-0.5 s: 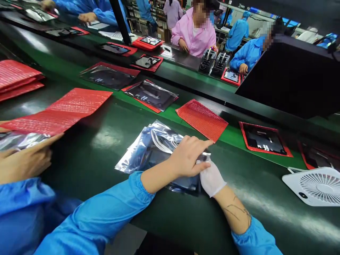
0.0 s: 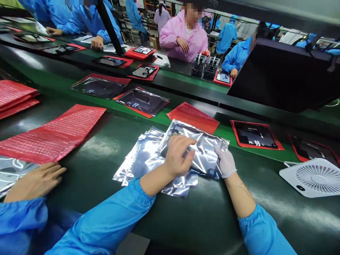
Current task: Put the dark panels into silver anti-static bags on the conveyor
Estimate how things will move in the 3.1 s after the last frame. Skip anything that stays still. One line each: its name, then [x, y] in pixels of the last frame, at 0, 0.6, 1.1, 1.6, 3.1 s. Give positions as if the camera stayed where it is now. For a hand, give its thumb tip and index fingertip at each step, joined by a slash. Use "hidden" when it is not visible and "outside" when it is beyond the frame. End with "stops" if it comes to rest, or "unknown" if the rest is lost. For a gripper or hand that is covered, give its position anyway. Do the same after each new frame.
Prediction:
dark panel in a silver anti-static bag: [194, 148] [191, 119] stops
left hand: [192, 151]/[196, 145] [198, 153]/[201, 145] [198, 147]/[196, 143] [200, 150]/[200, 142] [201, 158]/[202, 159]

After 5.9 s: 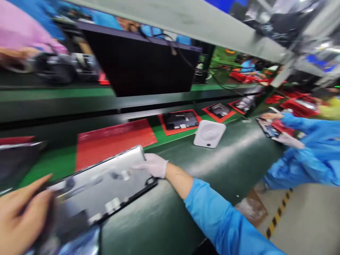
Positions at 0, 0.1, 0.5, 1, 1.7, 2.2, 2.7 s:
dark panel with a gray metal side: [98, 190] [103, 195] outside [20, 209] [7, 169] stops
silver anti-static bag: hidden hidden outside [14, 212] outside stops
right hand: [121, 167]/[125, 166] [119, 172]/[121, 171] [66, 242]/[63, 222] [121, 152]/[128, 156] [122, 156]/[123, 162] stops

